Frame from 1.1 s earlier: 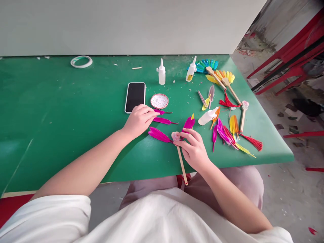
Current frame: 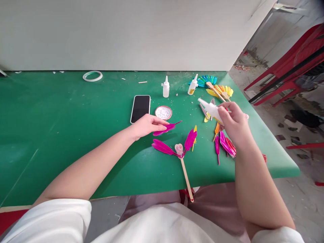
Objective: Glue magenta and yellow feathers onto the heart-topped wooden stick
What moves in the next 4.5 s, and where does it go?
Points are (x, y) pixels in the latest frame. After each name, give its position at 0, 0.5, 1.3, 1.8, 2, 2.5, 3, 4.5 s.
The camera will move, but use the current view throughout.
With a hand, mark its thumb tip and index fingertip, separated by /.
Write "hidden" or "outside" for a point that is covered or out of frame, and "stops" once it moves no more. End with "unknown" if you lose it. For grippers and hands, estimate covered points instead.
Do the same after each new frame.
white squeeze glue bottle: (214, 110) (218, 128) (218, 132) (219, 131) (219, 131) (220, 131) (224, 131) (222, 130)
magenta feather: (165, 124) (165, 124) (171, 124) (164, 123) (165, 122) (167, 122) (182, 137) (183, 137)
magenta feather: (167, 128) (168, 130) (172, 132) stops
left hand: (169, 128)/(170, 125) (173, 141)/(177, 143) (167, 126)/(169, 123) (162, 125)/(161, 119) (162, 126)/(163, 121) (162, 123)/(164, 123) (176, 135)/(181, 130) (178, 135)/(182, 131)
right hand: (217, 110)/(216, 109) (237, 114)/(215, 123) (229, 117)/(216, 126) (222, 119)/(216, 127) (221, 120)/(215, 128) (226, 119)/(216, 127) (235, 123)/(219, 127) (233, 121)/(220, 126)

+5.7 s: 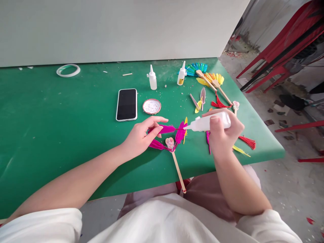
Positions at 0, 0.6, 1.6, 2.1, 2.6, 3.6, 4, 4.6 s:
white squeeze glue bottle: (209, 123) (214, 120) (223, 118) (213, 116) (192, 145) (185, 151) (180, 155) (180, 156)
magenta feather: (168, 129) (167, 127) (167, 130) (158, 134) (160, 140) (160, 140) (157, 138) (155, 139)
left hand: (162, 128)/(167, 122) (161, 126)/(166, 121) (160, 128)/(167, 121) (151, 134)/(158, 133) (154, 138)/(158, 138) (155, 138)/(160, 139) (148, 134)/(159, 130) (154, 132)/(157, 121)
right hand: (214, 114)/(206, 118) (213, 111)/(210, 116) (226, 108)/(222, 114) (210, 123)/(209, 116) (182, 153)/(181, 144) (179, 157)/(173, 149) (178, 159)/(171, 151) (177, 159)/(170, 151)

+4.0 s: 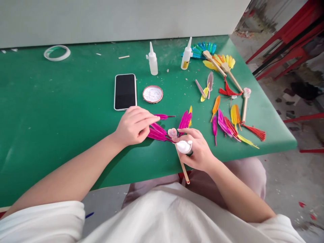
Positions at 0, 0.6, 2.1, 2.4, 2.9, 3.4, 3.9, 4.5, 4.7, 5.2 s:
white squeeze glue bottle: (184, 146) (184, 147) (191, 143) (186, 143) (186, 143) (186, 145) (185, 147) (180, 150) stops
left hand: (149, 124)/(161, 120) (156, 123)/(158, 110) (161, 132)/(161, 133) (161, 133)/(162, 134) (160, 132)/(161, 134) (160, 133)/(161, 134) (161, 133)/(162, 134) (149, 111)/(154, 111) (159, 127)/(160, 115) (160, 131)/(163, 120)

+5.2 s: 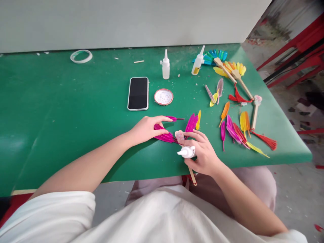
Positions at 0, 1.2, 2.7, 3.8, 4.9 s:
white squeeze glue bottle: (187, 152) (185, 157) (221, 124) (221, 125) (223, 119)
magenta feather: (171, 119) (171, 119) (182, 120) (185, 123) (185, 126)
left hand: (169, 132)/(172, 121) (170, 133)/(171, 124) (175, 121)/(182, 122) (176, 123)/(184, 126) (179, 126)/(186, 128)
right hand: (188, 155)/(179, 145) (188, 157)/(178, 147) (215, 123)/(221, 120) (214, 121)/(219, 124) (222, 105)/(220, 114)

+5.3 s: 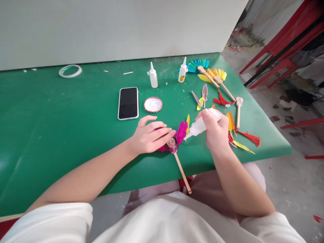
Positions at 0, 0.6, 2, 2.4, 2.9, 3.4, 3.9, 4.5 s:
white squeeze glue bottle: (204, 122) (203, 123) (204, 123) (204, 123) (206, 124) (205, 125) (224, 103) (204, 115)
magenta feather: (172, 133) (172, 134) (172, 133) (173, 133) (172, 133) (173, 133) (168, 126) (159, 132)
left hand: (168, 133)/(175, 135) (169, 134)/(176, 136) (168, 134)/(176, 136) (167, 134)/(176, 136) (167, 134)/(175, 135) (167, 133)/(174, 134) (165, 125)/(171, 125) (163, 133)/(163, 133)
right hand: (202, 109)/(201, 122) (203, 111)/(204, 124) (205, 110)/(203, 122) (202, 112)/(200, 122) (203, 115)/(200, 122) (200, 118)/(199, 124) (221, 108)/(226, 102) (196, 122)/(202, 109)

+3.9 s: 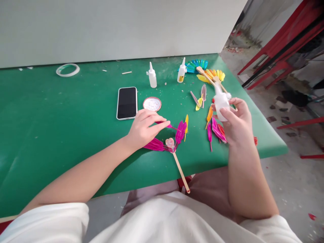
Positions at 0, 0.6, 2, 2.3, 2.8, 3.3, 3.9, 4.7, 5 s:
white squeeze glue bottle: (222, 103) (203, 115) stops
magenta feather: (167, 126) (158, 132) (156, 135) (155, 134) (154, 137) (156, 137) (156, 137) (153, 141) (153, 141)
left hand: (164, 125)/(170, 125) (161, 133)/(162, 133) (162, 136)/(165, 133) (160, 135)/(164, 132) (159, 127)/(162, 125) (162, 141)/(168, 132) (163, 142)/(168, 134) (149, 134)/(154, 129) (143, 130)/(147, 124)
right hand: (220, 108)/(224, 102) (195, 122)/(201, 109) (173, 153)/(168, 147) (173, 153)/(169, 147) (173, 153)/(168, 147) (173, 153)/(169, 145) (173, 153)/(169, 149) (166, 164)/(166, 147) (168, 160)/(166, 148)

